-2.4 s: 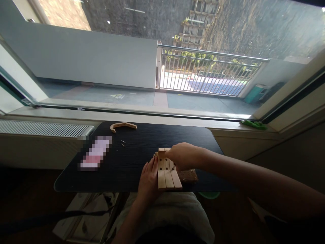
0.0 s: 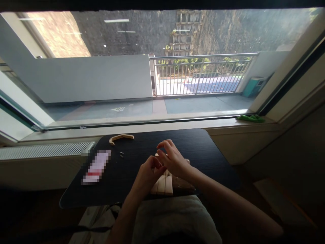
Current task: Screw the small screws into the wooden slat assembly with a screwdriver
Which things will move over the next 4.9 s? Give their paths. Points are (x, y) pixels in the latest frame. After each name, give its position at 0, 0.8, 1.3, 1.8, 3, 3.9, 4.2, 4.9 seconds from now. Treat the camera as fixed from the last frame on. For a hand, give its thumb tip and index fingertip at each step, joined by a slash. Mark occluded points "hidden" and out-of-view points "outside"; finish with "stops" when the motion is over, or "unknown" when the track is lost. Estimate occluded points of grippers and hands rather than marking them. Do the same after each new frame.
black-handled screwdriver: (166, 159) (167, 164) (164, 164) (168, 164) hidden (167, 164) (168, 166) (170, 166)
left hand: (165, 165)/(162, 166) (170, 167)/(169, 168) (167, 167)/(167, 167) (169, 168)/(170, 170) (171, 170)/(169, 171) (171, 170)/(167, 173) (172, 170)/(171, 170) (174, 169)/(167, 175)
right hand: (157, 151)/(156, 150) (181, 169)/(176, 165) (180, 170)/(177, 168) (160, 146)/(159, 151) (151, 148)/(156, 158) (167, 159)/(160, 161) (167, 162)/(161, 163) (170, 163)/(165, 164)

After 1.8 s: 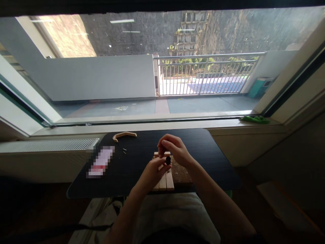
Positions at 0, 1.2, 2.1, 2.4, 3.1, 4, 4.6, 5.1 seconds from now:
right hand: (161, 142)/(160, 147) (153, 144)/(157, 154) (167, 156)/(161, 157) (168, 159)/(162, 159) (171, 160)/(165, 161) (174, 161)/(172, 166) (171, 162)/(172, 162) (168, 160)/(168, 159)

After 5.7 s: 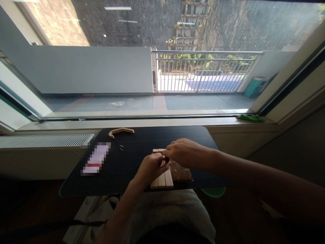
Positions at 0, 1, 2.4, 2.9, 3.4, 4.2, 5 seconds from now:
left hand: (169, 163)/(162, 168) (171, 162)/(167, 168) stops
right hand: (170, 157)/(168, 159) (176, 158)/(172, 159) (171, 162)/(171, 158) (176, 160)/(175, 162) (173, 158)/(174, 161) (174, 160)/(176, 162) (173, 162)/(173, 161)

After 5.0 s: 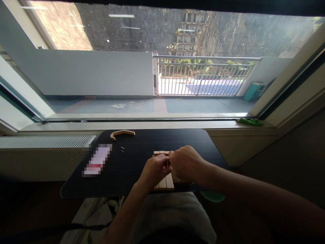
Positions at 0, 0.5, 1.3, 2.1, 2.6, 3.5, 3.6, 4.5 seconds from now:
black-handled screwdriver: (168, 163) (168, 162) (170, 163) (169, 162) (168, 159) (163, 157) (162, 158) (167, 161)
left hand: (169, 164)/(168, 169) (169, 165)/(165, 170) (171, 167)/(169, 170) (170, 166)/(173, 168) (168, 164)/(169, 167) (165, 162)/(162, 166) (163, 163)/(160, 168) (168, 166)/(167, 171)
right hand: (174, 163)/(174, 163) (175, 160)/(171, 161) (176, 162)/(176, 165) (172, 158)/(175, 161) (173, 158)/(168, 160) (168, 156)/(166, 159) (166, 156)/(162, 159) (171, 159)/(164, 160)

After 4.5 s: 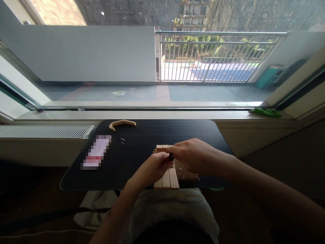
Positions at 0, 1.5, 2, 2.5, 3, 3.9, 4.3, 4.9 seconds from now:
black-handled screwdriver: (171, 157) (176, 154) (185, 155) (191, 163) (188, 165) (195, 168) (203, 167) hidden
curved wooden slat: (122, 122) (122, 122) (122, 122) (122, 122) (122, 121) (129, 120) (138, 121) (153, 130)
left hand: (171, 162)/(170, 167) (165, 168)/(171, 168) (164, 169)/(169, 171) (137, 151)/(140, 149) (113, 125)/(115, 126) (122, 124)/(123, 125) (128, 122)/(127, 120) (142, 117)/(144, 118)
right hand: (176, 156)/(167, 157) (182, 150)/(184, 154) (191, 149)/(187, 151) (197, 150)/(194, 157) (192, 151)/(191, 157) (196, 149)/(197, 160) (200, 149)/(208, 158) (205, 158)/(204, 163)

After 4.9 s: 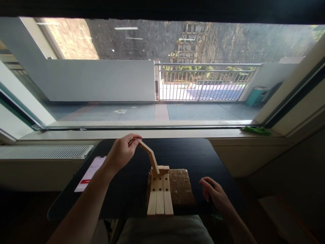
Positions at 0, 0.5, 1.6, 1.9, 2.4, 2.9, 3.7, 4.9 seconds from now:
curved wooden slat: (149, 151) (176, 175) (178, 187) (175, 188) (174, 189) (173, 188) (173, 189) (175, 187)
left hand: (139, 139)/(142, 139) (164, 153)/(168, 155) (176, 167)/(179, 164) (173, 173)/(176, 164) (164, 170)/(168, 170) (167, 174)/(170, 165) (175, 169)/(177, 165) (115, 162)/(121, 159)
right hand: (201, 179)/(200, 185) (187, 206)/(180, 184) (188, 211)/(178, 200) (185, 212)/(177, 203) (181, 216)/(174, 204) (179, 216)/(173, 205) (188, 199)/(173, 185) (184, 196)/(171, 191)

